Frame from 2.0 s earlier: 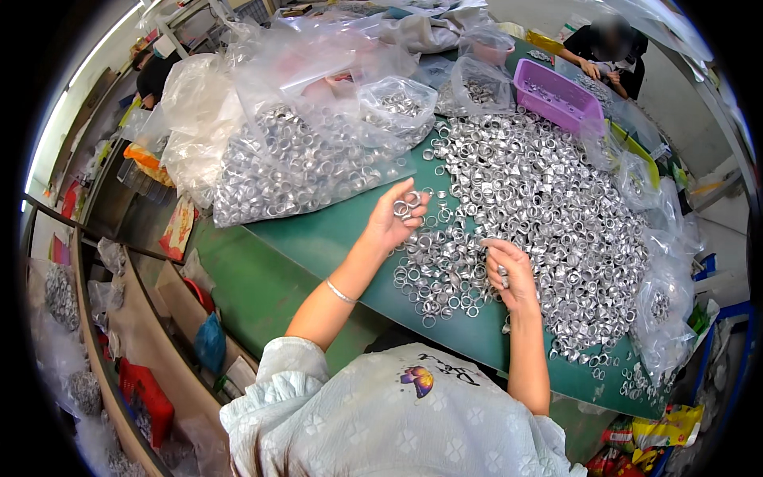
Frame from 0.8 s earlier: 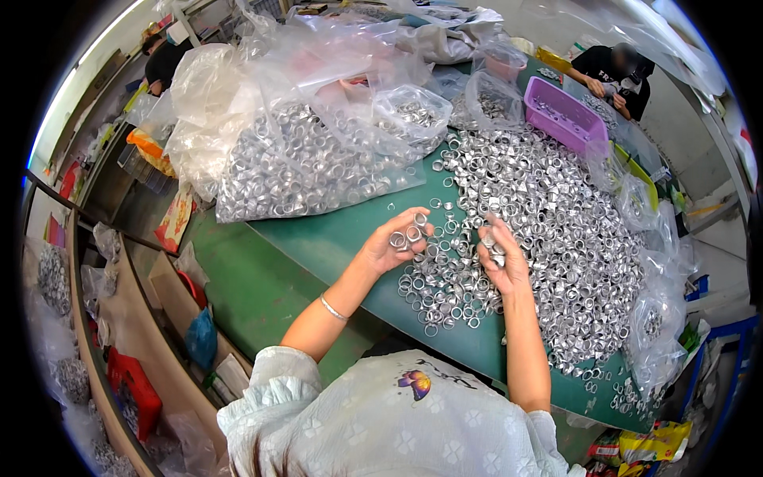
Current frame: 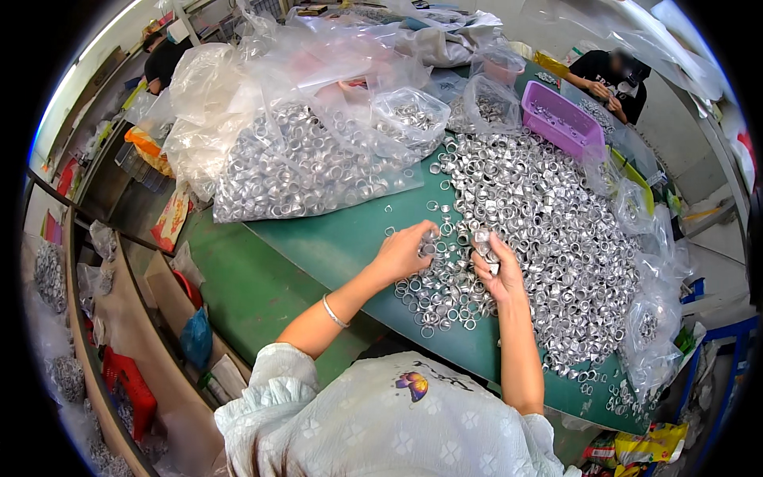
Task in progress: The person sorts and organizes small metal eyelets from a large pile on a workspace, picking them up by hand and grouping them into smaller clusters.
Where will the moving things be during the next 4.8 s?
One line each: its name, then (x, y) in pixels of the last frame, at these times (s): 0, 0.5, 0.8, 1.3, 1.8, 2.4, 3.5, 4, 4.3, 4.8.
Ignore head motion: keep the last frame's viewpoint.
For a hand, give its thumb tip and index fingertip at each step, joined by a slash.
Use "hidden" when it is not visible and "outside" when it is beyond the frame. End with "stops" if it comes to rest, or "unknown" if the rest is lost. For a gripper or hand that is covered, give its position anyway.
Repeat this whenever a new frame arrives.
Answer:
handful of silver metal eyelets: (427, 246) (449, 273) (471, 264) (464, 255) (390, 170) (300, 130) hidden hidden hidden hidden
handful of silver metal eyelets: hidden hidden hidden hidden hidden hidden (423, 235) (440, 268) (450, 289) (467, 324)
left hand: (428, 255)/(434, 232) (449, 249)/(462, 247) (461, 241)/(474, 243) (451, 233)/(462, 229) (371, 155)/(380, 154) (304, 122)/(292, 118) (417, 233)/(419, 236) (443, 271)/(445, 263) (431, 279)/(437, 267) (469, 308)/(480, 315)
right hand: (491, 235)/(477, 237) (477, 249)/(477, 241) (464, 255)/(473, 245) (509, 250)/(498, 247) (504, 261)/(496, 274) (494, 263)/(488, 275) (484, 236)/(480, 235) (468, 268)/(470, 260) (486, 286)/(488, 277) (478, 335)/(495, 314)

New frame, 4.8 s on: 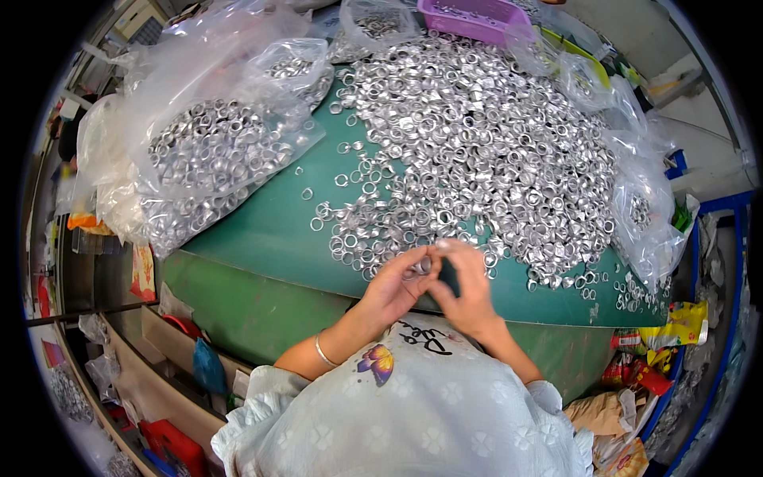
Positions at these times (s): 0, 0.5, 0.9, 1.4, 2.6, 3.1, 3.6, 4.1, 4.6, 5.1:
handful of silver metal eyelets: (421, 265) hidden hidden hidden (442, 245) (448, 241) (455, 236) (460, 249) (465, 263) (509, 240)
handful of silver metal eyelets: hidden hidden hidden hidden hidden (574, 252) (582, 259) (589, 265) (559, 253) (600, 269)
left hand: (418, 247)/(432, 250) (481, 223)/(492, 200) (467, 234)/(478, 216) (440, 234)/(451, 223) (460, 224)/(467, 220) (466, 219)/(471, 209) (457, 199)/(479, 210) (468, 216)/(484, 222) (482, 235)/(493, 239) (549, 245)/(554, 232)
right hand: (435, 276)/(445, 246) (510, 224)/(534, 204) (469, 241)/(487, 214) (483, 245)/(483, 230) (487, 256)/(503, 240) (563, 234)/(557, 235) (572, 236)/(583, 228) (602, 252)/(594, 247) (551, 256)/(561, 248) (610, 259)/(603, 257)

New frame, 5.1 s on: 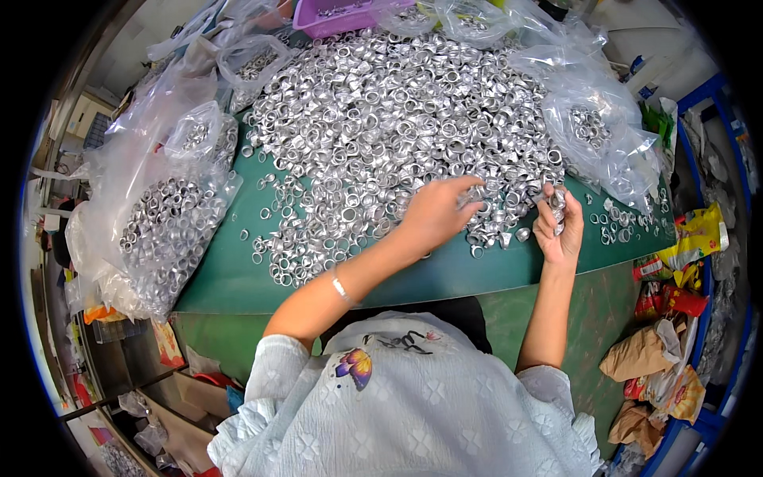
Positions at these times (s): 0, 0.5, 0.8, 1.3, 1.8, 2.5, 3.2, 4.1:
handful of silver metal eyelets: (429, 213) (468, 177) (439, 214) (467, 271) (460, 284) (447, 262) (368, 235) hidden
handful of silver metal eyelets: (557, 209) (560, 234) (528, 238) (559, 251) hidden hidden hidden hidden
left hand: (478, 203)/(481, 187) (489, 180)/(483, 180) (454, 191)/(458, 195) (481, 245)/(494, 253) (481, 264)/(489, 260) (442, 226)/(472, 242) (361, 206)/(379, 203) (142, 221)/(145, 203)
right hand: (566, 193)/(556, 193) (540, 228)/(540, 217) (514, 239)/(528, 223) (570, 243)/(566, 220) (535, 235)/(546, 220) (445, 267)/(443, 249) (361, 253)/(350, 220) (409, 249)/(409, 239)

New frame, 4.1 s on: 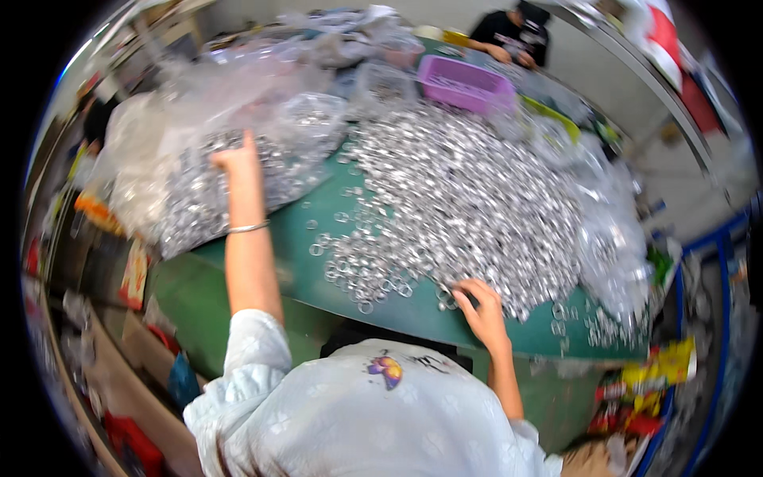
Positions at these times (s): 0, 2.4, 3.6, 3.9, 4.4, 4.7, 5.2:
handful of silver metal eyelets: hidden hidden hidden hidden hidden (464, 243) (446, 247)
handful of silver metal eyelets: hidden hidden hidden hidden (529, 297) (489, 305) (531, 293)
right hand: (457, 295)/(459, 288) (416, 288)/(435, 263) (501, 285)/(499, 270) (487, 278)/(487, 273) (530, 281)/(528, 281) (489, 302)/(490, 294) (541, 289)/(537, 270)

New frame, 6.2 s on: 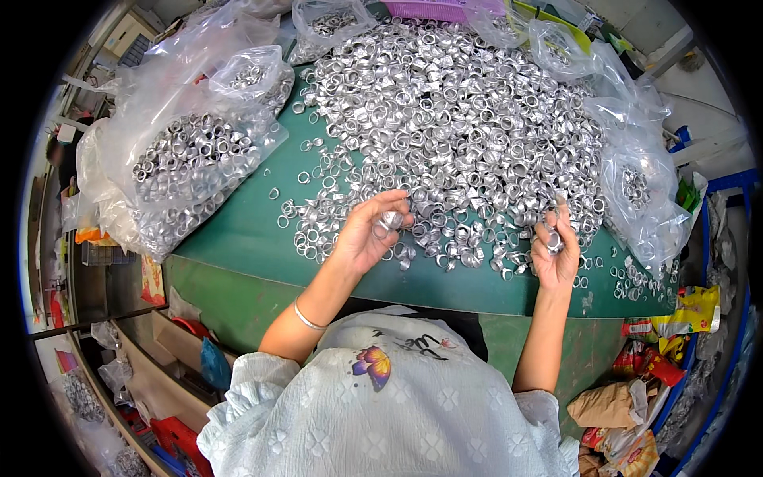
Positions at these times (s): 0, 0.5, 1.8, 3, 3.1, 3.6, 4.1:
handful of silver metal eyelets: (391, 221) (379, 214) (378, 217) (412, 236) (424, 260) (414, 233) (300, 152)
handful of silver metal eyelets: (553, 237) hidden (536, 208) (477, 225) (464, 236) hidden hidden
left hand: (393, 195)/(403, 195) (390, 214)/(393, 205) (389, 216)/(389, 198) (406, 218)/(431, 217) (419, 219)/(450, 238) (419, 204)/(440, 208) (272, 142)/(286, 132)
right hand: (562, 221)/(555, 201) (530, 211)/(533, 211) (521, 205)/(525, 191) (493, 216)/(468, 210) (457, 241)/(451, 221) (413, 246)/(415, 222) (429, 227)/(432, 213)

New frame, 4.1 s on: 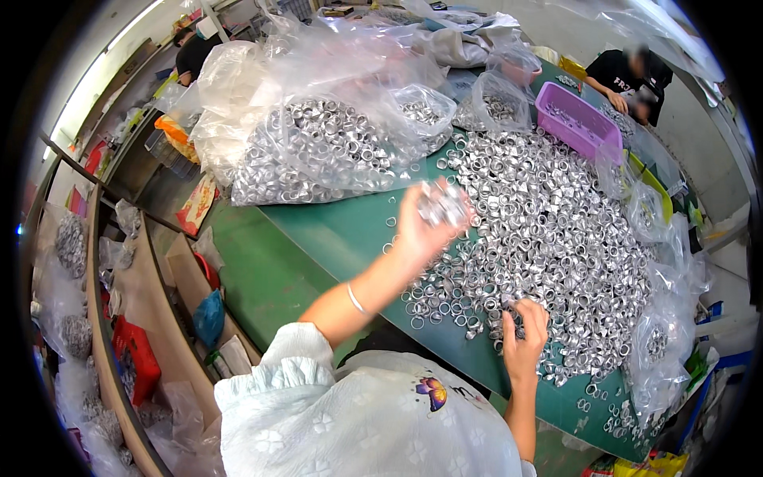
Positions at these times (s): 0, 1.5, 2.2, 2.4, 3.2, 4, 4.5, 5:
handful of silver metal eyelets: hidden hidden (482, 269) hidden hidden (532, 295) (551, 323) (567, 348)
handful of silver metal eyelets: hidden (556, 313) (550, 312) (549, 311) hidden (585, 367) (576, 356) (585, 369)
left hand: (422, 183)/(439, 183) (500, 304)/(506, 294) (492, 274)/(500, 266) (489, 278)/(495, 275) (531, 319)/(536, 307) (536, 304)/(537, 298) (541, 319)/(536, 321) (559, 357)/(569, 341)
right hand: (507, 315)/(515, 305) (550, 314)/(553, 314) (534, 310)/(538, 304) (552, 313)/(558, 310) (553, 329)/(553, 329) (598, 348)/(592, 339) (568, 345)/(570, 347) (586, 354)/(578, 356)

